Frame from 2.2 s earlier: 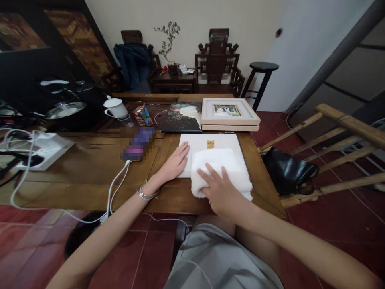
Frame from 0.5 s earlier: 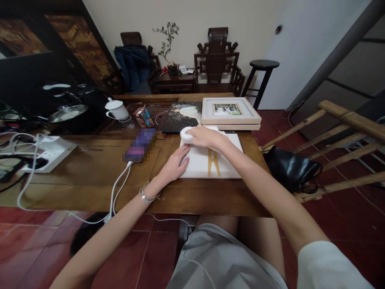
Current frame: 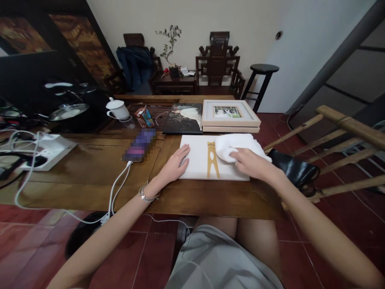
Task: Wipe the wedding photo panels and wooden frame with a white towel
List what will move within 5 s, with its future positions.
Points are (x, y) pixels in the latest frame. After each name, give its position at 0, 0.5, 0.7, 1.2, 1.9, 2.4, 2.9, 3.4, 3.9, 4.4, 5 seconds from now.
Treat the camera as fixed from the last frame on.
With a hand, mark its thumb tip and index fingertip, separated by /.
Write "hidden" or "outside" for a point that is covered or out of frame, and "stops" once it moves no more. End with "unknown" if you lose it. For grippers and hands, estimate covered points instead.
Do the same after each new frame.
white folded towel: (241, 149) (244, 158) (239, 141) (250, 172) (234, 135) (249, 171) (234, 142) (227, 168) (222, 157) (220, 158) (215, 153)
right hand: (241, 162)/(232, 163) (245, 175)/(234, 175) (238, 154)/(229, 154) (252, 197)/(238, 197) (233, 144)/(227, 147) (252, 193)/(240, 194) (230, 153)/(221, 153) (218, 190)/(207, 187) (212, 170)/(202, 166) (209, 176)/(200, 174) (204, 167)/(196, 165)

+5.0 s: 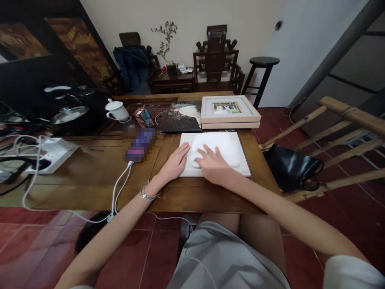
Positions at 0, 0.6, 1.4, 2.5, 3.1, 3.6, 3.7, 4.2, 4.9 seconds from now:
white folded towel: (215, 150) (209, 167) (195, 133) (248, 165) (235, 134) (248, 165) (245, 158) (234, 133) (242, 156)
left hand: (187, 156)/(193, 147) (183, 147)/(186, 138) (187, 155)/(193, 148) stops
right hand: (204, 165)/(196, 163) (207, 189)/(200, 194) (186, 137)/(184, 140) (246, 186)/(242, 187) (233, 144)/(227, 143) (256, 184)/(241, 184) (251, 174)/(238, 174) (231, 139)/(226, 141) (245, 171)/(235, 171)

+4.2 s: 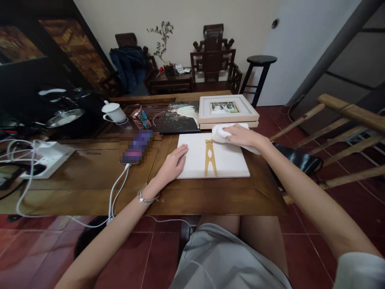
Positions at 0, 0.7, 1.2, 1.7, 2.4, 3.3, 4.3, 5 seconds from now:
white folded towel: (232, 133) (241, 156) (222, 140) (226, 171) (217, 153) (207, 147) (200, 134) (237, 135)
left hand: (186, 156)/(192, 150) (186, 156)/(191, 150) (186, 156)/(191, 149) (186, 156)/(191, 149) (186, 157)/(192, 150) (184, 151)/(187, 140) (189, 157)/(192, 149) (189, 158)/(192, 149)
right hand: (230, 139)/(224, 141) (244, 171)/(234, 172) (214, 147)/(208, 149) (218, 192)/(205, 189) (208, 165)/(197, 160) (199, 163)/(189, 161) (191, 141)/(188, 143) (237, 144)/(233, 147)

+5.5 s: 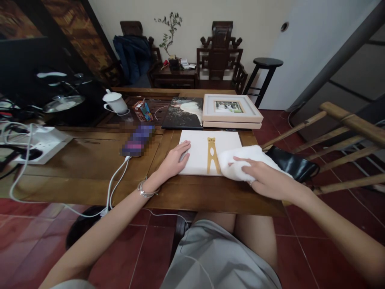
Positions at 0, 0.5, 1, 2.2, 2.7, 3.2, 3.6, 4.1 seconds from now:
white folded towel: (248, 162) (225, 137) (232, 175) (221, 159) (205, 143) (223, 152) (207, 132) hidden
left hand: (190, 154)/(193, 146) (190, 154)/(193, 146) (190, 154)/(193, 146) (190, 154)/(194, 146) (183, 147)/(188, 134) (190, 151)/(192, 145) (191, 156)/(191, 142) (191, 156)/(190, 143)
right hand: (254, 180)/(244, 181) (221, 144)/(217, 146) (231, 200)/(213, 196) (215, 177)/(200, 174) (198, 161)/(188, 161) (217, 168)/(208, 167) (197, 138)/(194, 139) unknown

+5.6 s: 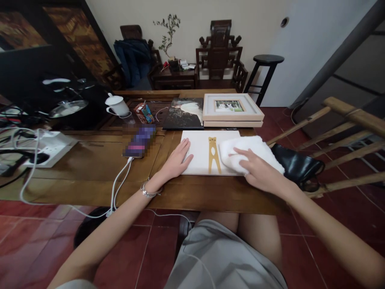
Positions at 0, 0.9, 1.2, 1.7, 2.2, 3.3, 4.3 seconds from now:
white folded towel: (248, 154) (241, 144) (253, 172) (235, 139) (228, 171) (222, 172) (215, 135)
right hand: (249, 173)/(240, 174) (237, 161)/(227, 159) (254, 195)/(239, 197) (229, 149)/(221, 149) (218, 194)/(206, 191) (211, 194)/(200, 193) (204, 144)/(198, 144)

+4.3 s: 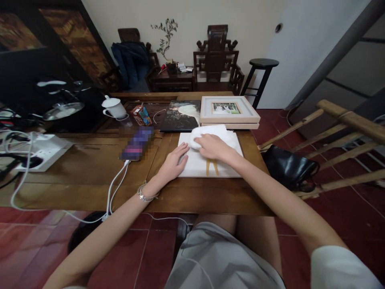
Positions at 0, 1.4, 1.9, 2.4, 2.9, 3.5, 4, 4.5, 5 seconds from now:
white folded towel: (212, 137) (237, 153) (278, 182) (262, 169) (249, 160) (244, 163) stops
white wedding photo panel: (211, 156) (211, 144) (251, 151) (214, 182) (170, 155) (166, 99) (179, 80) (181, 79) (178, 83)
dark wedding photo panel: (182, 116) (182, 116) (182, 116) (182, 116) (182, 116) (182, 116) (180, 115) (173, 118) (158, 153)
left hand: (188, 156)/(192, 149) (189, 146)/(191, 122) (213, 174)/(215, 168) (189, 198)/(190, 186) (157, 172)/(156, 159) (176, 110)/(172, 103) (180, 127)/(178, 126) (169, 122)/(169, 120) (147, 175)/(142, 163)
right hand: (201, 147)/(196, 147) (236, 175)/(232, 166) (277, 146)/(274, 146) unknown

